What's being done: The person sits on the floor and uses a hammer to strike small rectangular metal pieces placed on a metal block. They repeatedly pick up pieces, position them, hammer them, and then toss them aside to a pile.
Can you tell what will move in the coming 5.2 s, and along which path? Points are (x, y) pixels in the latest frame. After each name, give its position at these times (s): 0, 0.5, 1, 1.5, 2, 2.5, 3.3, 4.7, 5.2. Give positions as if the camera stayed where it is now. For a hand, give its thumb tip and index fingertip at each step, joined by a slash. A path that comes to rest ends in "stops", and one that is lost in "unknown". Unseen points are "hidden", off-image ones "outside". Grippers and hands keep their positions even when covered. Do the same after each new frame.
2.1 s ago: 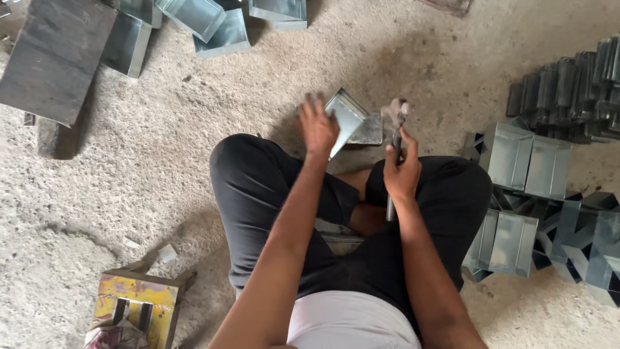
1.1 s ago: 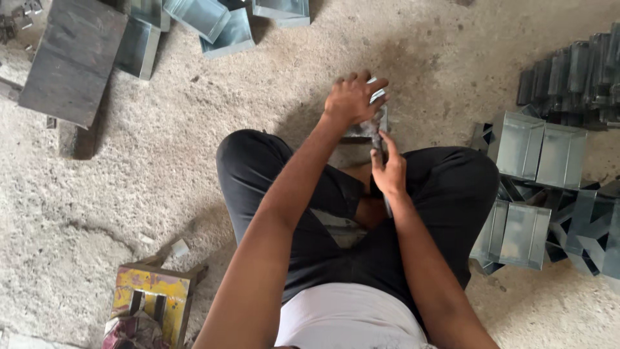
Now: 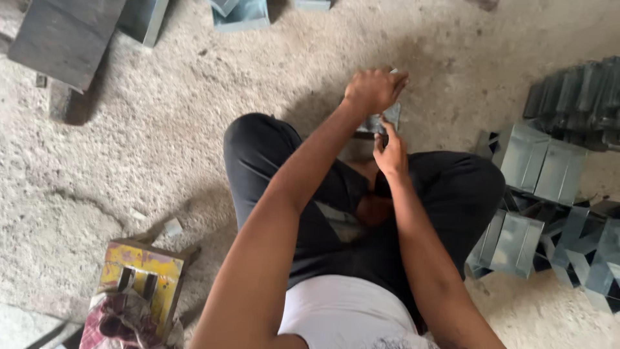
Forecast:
ball-peen hammer: (382, 136) (373, 141) (414, 162) (419, 165) (411, 156) (462, 150) (425, 160) (417, 129) (421, 143)
rectangular sheet-metal box: (382, 97) (385, 103) (362, 116) (361, 137) (359, 142) (362, 127) (387, 111) (355, 124) (375, 111)
left hand: (404, 96)/(404, 86) (399, 104)/(402, 85) (347, 135)/(330, 126) (367, 121)/(382, 110) (366, 125)/(382, 116) (378, 127)/(379, 122) (371, 128)/(368, 109) (372, 115)/(373, 104) (370, 119)/(369, 103)
right hand: (377, 144)/(383, 129) (370, 152)/(375, 137) (409, 160)/(421, 146) (413, 159)/(430, 146) (403, 154)/(414, 142) (445, 159)/(467, 144) (416, 178)/(438, 150) (409, 133)/(421, 114) (412, 153)/(430, 126)

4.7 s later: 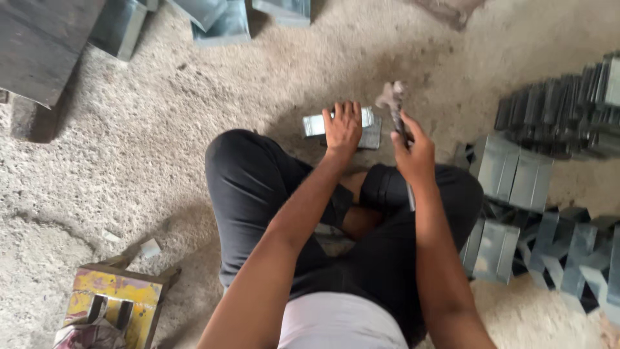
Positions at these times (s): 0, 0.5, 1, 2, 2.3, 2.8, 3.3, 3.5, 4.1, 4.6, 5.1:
ball-peen hammer: (399, 128) (392, 151) (294, 159) (397, 145) (399, 161) (459, 151) (426, 160) (404, 129) (370, 159) (402, 158) (419, 166)
rectangular sheet-metal box: (337, 123) (357, 110) (373, 112) (340, 130) (340, 130) (345, 109) (357, 109) (371, 109) (369, 114) (339, 135) (335, 143)
left hand: (354, 114)/(354, 103) (352, 118)/(350, 102) (354, 125)/(348, 106) (320, 117)/(329, 90) (329, 114)/(334, 86) (353, 105)/(347, 96) (352, 100)/(346, 107) (347, 108)/(349, 113) (362, 121)/(351, 118) (326, 118)/(312, 113) (320, 137)/(315, 114)
right hand: (392, 132)/(403, 113) (397, 152)/(413, 125) (366, 143)/(376, 117) (388, 151)/(401, 134) (385, 158)/(395, 144) (410, 163)/(433, 148) (386, 170)/(398, 152) (392, 181)/(410, 158) (387, 184)/(399, 166) (376, 163)/(385, 146) (377, 162)/(386, 142)

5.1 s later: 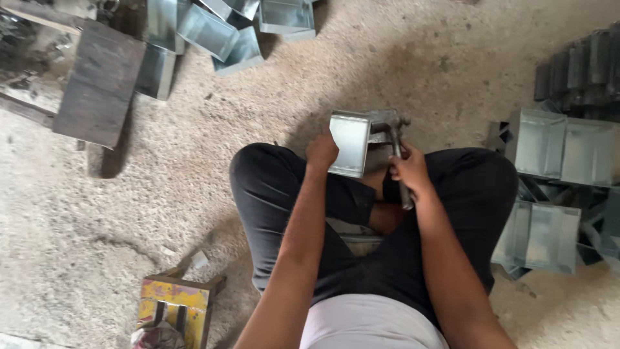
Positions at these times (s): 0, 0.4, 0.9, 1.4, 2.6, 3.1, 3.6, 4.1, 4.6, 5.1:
ball-peen hammer: (398, 155) (377, 129) (369, 138) (382, 153) (407, 184) (407, 184) (383, 157) (366, 135) (374, 145) (446, 112)
rectangular sheet-metal box: (347, 144) (347, 136) (340, 132) (332, 111) hidden hidden hidden hidden hidden hidden
rectangular sheet-metal box: (539, 143) (539, 143) (539, 143) (539, 143) (499, 135) (355, 129) (346, 131) (348, 138) (350, 138) (346, 114)
left hand: (331, 141)/(324, 121) (334, 135)/(330, 107) (325, 131)/(321, 123) (314, 113)/(306, 107) (309, 118)/(316, 114) (331, 123)/(332, 104) (341, 116)/(353, 102) (348, 118)/(359, 112) (350, 117)/(364, 106) (358, 111)/(358, 103)
right hand: (388, 157)/(395, 137) (386, 150)/(399, 123) (386, 150)/(396, 131) (388, 151)/(390, 138) (482, 131)/(491, 130) (361, 149)/(355, 146) (391, 158)/(398, 149) (390, 151)/(403, 125) (389, 151)/(402, 129) (449, 138)/(491, 115)

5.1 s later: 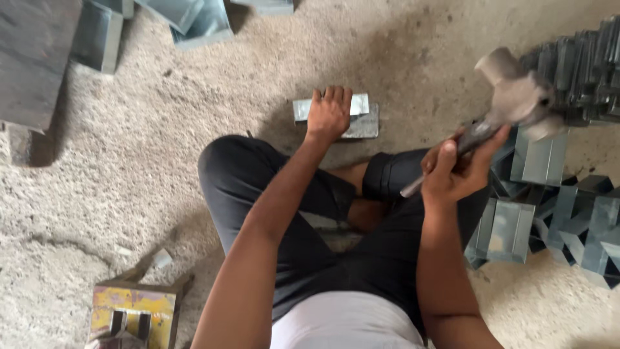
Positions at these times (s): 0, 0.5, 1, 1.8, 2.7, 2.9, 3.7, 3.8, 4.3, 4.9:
ball-peen hammer: (477, 134) (401, 120) (369, 159) (265, 165) (352, 177) (388, 166) (377, 169) (374, 169) (344, 149) (350, 156)
rectangular sheet-metal box: (331, 108) (330, 109) (362, 93) (368, 99) (353, 118) (345, 128) (349, 103) (350, 105) (348, 94) (355, 110)
left hand: (344, 105)/(344, 95) (343, 105)/(343, 100) (343, 116)/(338, 98) (347, 118)/(340, 101) (331, 114)/(322, 95) (339, 110)/(345, 100) (326, 115)/(318, 95) (329, 115)/(321, 96) (329, 115)/(325, 101) (332, 136)/(326, 102)
right hand: (446, 144)/(491, 124) (396, 125)/(418, 99) (397, 155)/(423, 118) (350, 138)/(353, 105) (380, 159)/(389, 130) (392, 158)/(405, 132) (371, 163)/(382, 144) (368, 162)/(378, 142) (359, 144)/(364, 126) (361, 147)/(364, 130)

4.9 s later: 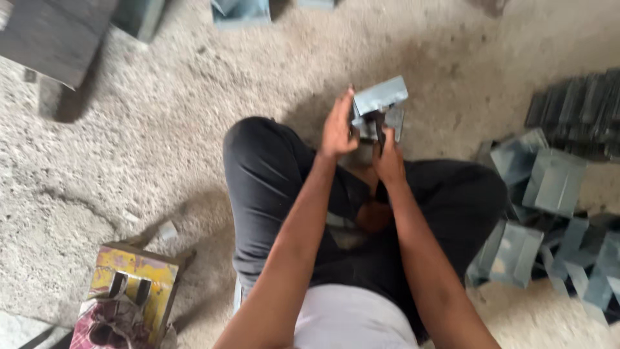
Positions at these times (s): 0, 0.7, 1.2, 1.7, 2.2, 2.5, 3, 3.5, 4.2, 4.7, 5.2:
ball-peen hammer: (381, 141) (389, 138) (403, 147) (401, 154) (408, 137) (419, 137) (416, 147) (401, 144) (394, 144) (419, 150) (426, 160)
rectangular sheet-metal box: (379, 100) (376, 92) (358, 92) (345, 132) (353, 124) (353, 124) (355, 124) (364, 77) (393, 97) (397, 100) (367, 119)
left hand: (352, 123)/(352, 88) (353, 104)/(350, 72) (344, 110)/(315, 93) (335, 105)/(338, 82) (343, 99)/(344, 77) (343, 100)/(345, 79) (346, 99)/(348, 77) (367, 97)/(370, 88) (370, 114)/(367, 96) (373, 103)/(376, 98) (390, 113)/(374, 114)
right hand: (377, 139)/(383, 123) (380, 134)/(392, 119) (396, 146)/(412, 132) (392, 150)/(409, 129) (399, 143)/(415, 123) (409, 147)/(427, 128) (404, 151)/(424, 134) (397, 137)/(421, 124) (401, 160)/(415, 137) (412, 158)/(428, 136) (421, 150)/(440, 134)

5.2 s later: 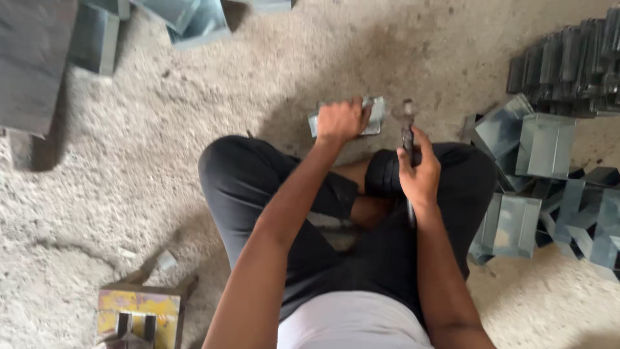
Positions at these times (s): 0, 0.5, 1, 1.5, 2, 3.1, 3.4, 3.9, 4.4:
ball-peen hammer: (408, 150) (405, 143) (405, 142) (398, 128) (390, 127) (412, 127) (435, 119) (386, 114) (401, 142)
rectangular sheet-metal box: (347, 116) (348, 101) (336, 100) (336, 125) (340, 128) (331, 104) (331, 103) (331, 104) (358, 82)
left hand: (369, 107)/(353, 110) (337, 112)/(334, 121) (323, 103)/(312, 94) (335, 108)/(354, 97) (337, 106)/(357, 95) (342, 98)/(346, 86) (343, 98)/(343, 91) (343, 98)/(343, 91) (339, 104)/(335, 85)
right hand: (402, 141)/(417, 121) (400, 138)/(411, 122) (400, 137)/(414, 119) (388, 135)/(402, 117) (384, 135)/(386, 113) (405, 136)/(426, 112) (419, 125)/(444, 107) (388, 117)/(398, 93) (391, 151)/(417, 116)

